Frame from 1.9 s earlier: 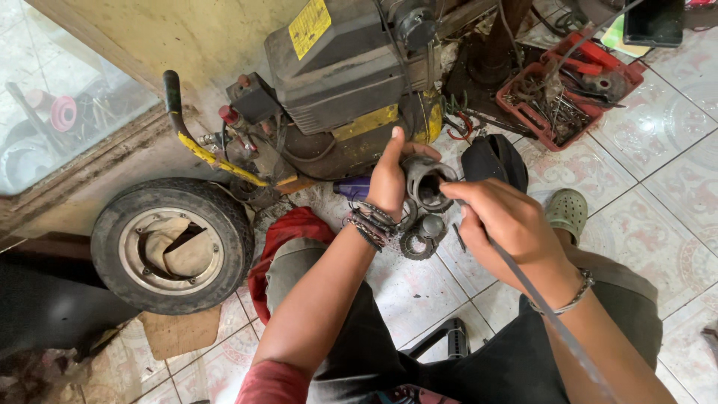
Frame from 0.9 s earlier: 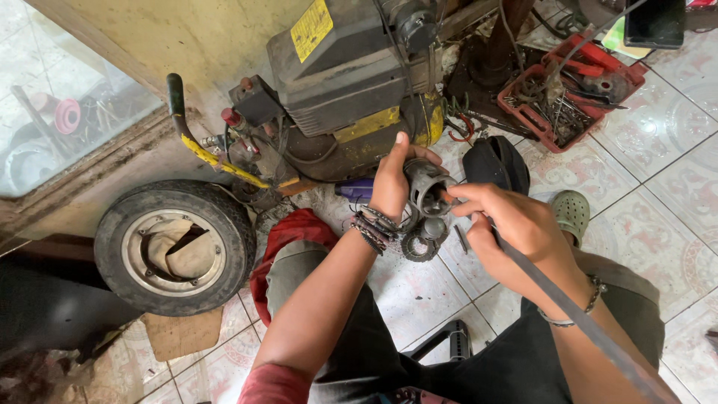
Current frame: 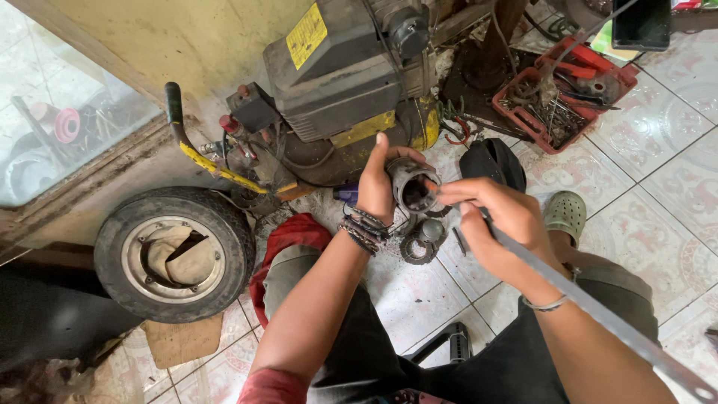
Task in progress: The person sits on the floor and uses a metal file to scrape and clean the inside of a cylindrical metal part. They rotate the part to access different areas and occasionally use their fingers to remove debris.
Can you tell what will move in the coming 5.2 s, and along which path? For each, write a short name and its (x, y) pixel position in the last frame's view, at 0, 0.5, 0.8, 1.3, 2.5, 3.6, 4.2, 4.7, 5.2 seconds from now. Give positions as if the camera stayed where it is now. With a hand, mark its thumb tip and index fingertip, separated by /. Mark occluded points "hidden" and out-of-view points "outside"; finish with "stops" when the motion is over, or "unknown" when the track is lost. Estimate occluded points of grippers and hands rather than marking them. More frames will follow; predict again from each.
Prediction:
long hacksaw blade with orange ends: (561, 283) (551, 285) (573, 250) (556, 286) (577, 259) (540, 297) (526, 292) (534, 281) (540, 281)
left hand: (380, 135)/(424, 157) (399, 140)/(434, 163) (370, 134)/(416, 152) (374, 136)/(422, 154) (402, 148)/(435, 162) (374, 140)/(421, 154) (380, 131)/(427, 163) (382, 131)/(429, 164) (375, 131)/(424, 158)
right hand: (468, 203)/(439, 192) (466, 210)/(440, 213) (464, 197)/(445, 202) (474, 204)/(445, 212) (466, 196)/(448, 199) (453, 201)/(435, 210) (447, 212)/(439, 216) (454, 208)/(446, 212) (458, 200)/(444, 207)

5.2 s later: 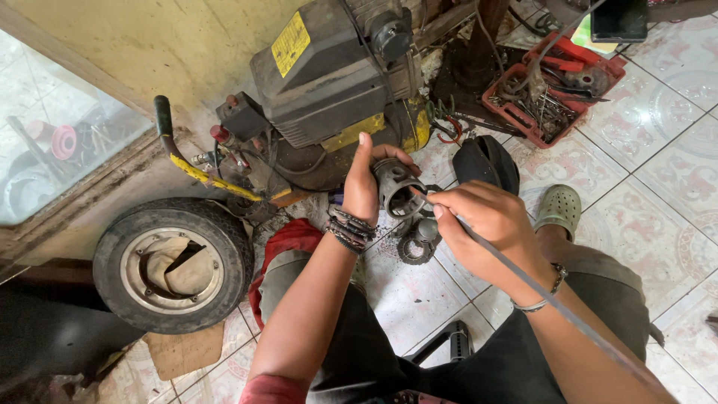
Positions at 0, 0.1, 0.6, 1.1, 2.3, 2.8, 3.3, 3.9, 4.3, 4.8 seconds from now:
gray metal piston: (397, 187) (397, 186) (386, 180) (386, 180) (394, 184) (399, 183) (390, 183) (385, 179) (393, 183) (393, 183)
long hacksaw blade with orange ends: (525, 277) (526, 272) (491, 290) (494, 288) (550, 269) (492, 297) (506, 275) (491, 296) (513, 279) (512, 288)
left hand: (361, 135)/(411, 161) (357, 135)/(409, 157) (331, 144)/(391, 149) (336, 150)/(386, 150) (345, 144)/(400, 154) (353, 141)/(405, 155) (342, 143)/(396, 153) (338, 136)/(393, 149) (350, 139)/(400, 153) (357, 134)/(405, 154)
right hand: (443, 200)/(429, 208) (439, 203)/(427, 210) (432, 202)/(417, 202) (428, 199)/(414, 195) (452, 198)/(437, 200) (430, 210)/(420, 213) (435, 204)/(421, 208) (421, 209)/(409, 202) (423, 205)/(410, 202) (437, 211)/(423, 204)

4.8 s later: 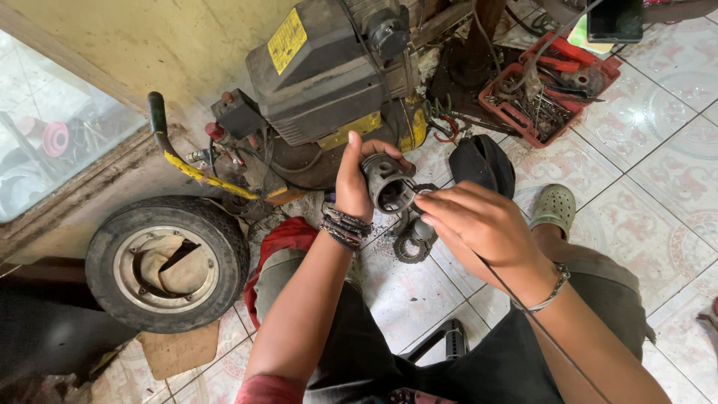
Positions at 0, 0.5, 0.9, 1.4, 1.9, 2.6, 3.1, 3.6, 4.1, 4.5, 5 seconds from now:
gray metal piston: (387, 183) (386, 184) (382, 180) (405, 186) (397, 185) (399, 188) (399, 189) (395, 189) (396, 193) (397, 195) (389, 187)
long hacksaw blade with orange ends: (505, 287) (506, 278) (472, 297) (507, 285) (542, 229) (543, 215) (543, 225) (514, 264) (508, 279) (528, 266) (513, 306)
left hand: (350, 134)/(399, 154) (343, 139)/(397, 153) (336, 139)/(388, 150) (370, 143)/(410, 166) (360, 147)/(399, 155) (363, 147)/(407, 161) (360, 149)/(405, 161) (352, 144)/(404, 159) (361, 138)/(412, 164) (367, 140)/(411, 166) (345, 142)/(406, 158)
right hand: (430, 211)/(417, 204) (432, 208)/(415, 211) (414, 206)/(398, 199) (431, 204)/(422, 204) (433, 192)/(423, 190) (435, 190)/(424, 194) (433, 193)/(423, 201) (430, 193)/(421, 199) (430, 216)/(424, 218) (428, 207)/(420, 206) (405, 230)/(399, 231)

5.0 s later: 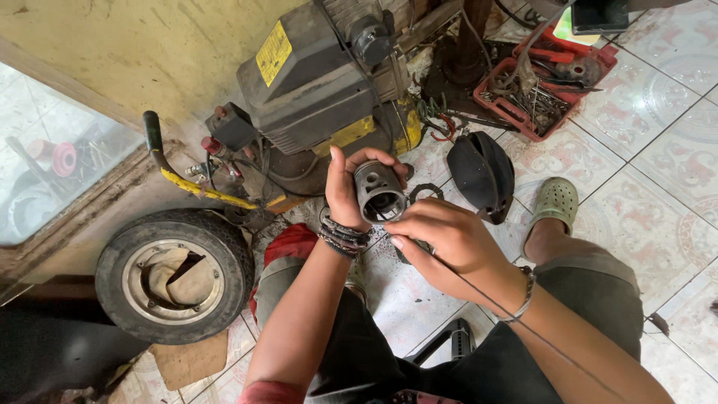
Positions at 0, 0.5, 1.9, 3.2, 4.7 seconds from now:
gray metal piston: (379, 192) (365, 187) (374, 183) (384, 182) (381, 189)
long hacksaw blade with orange ends: (500, 307) (501, 322) (492, 261) (520, 220) (468, 291)
left hand: (333, 149)/(394, 161) (311, 152)/(373, 156) (326, 149)/(376, 156) (343, 149)/(383, 156) (340, 156)/(385, 161)
right hand: (392, 235)/(386, 237) (392, 241)/(378, 234) (408, 195)/(397, 192) (418, 189)/(405, 184) (409, 212)/(393, 217)

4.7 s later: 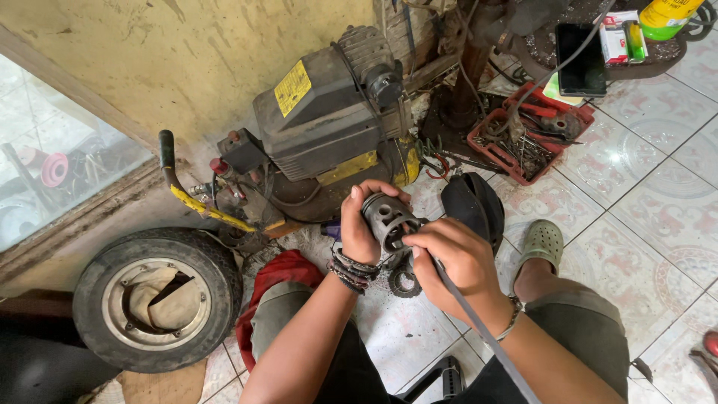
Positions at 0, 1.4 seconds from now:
long hacksaw blade with orange ends: (476, 321) (541, 246)
left hand: (354, 186)/(394, 194) (411, 221)/(407, 211)
right hand: (421, 242)/(406, 246) (437, 217)/(431, 214)

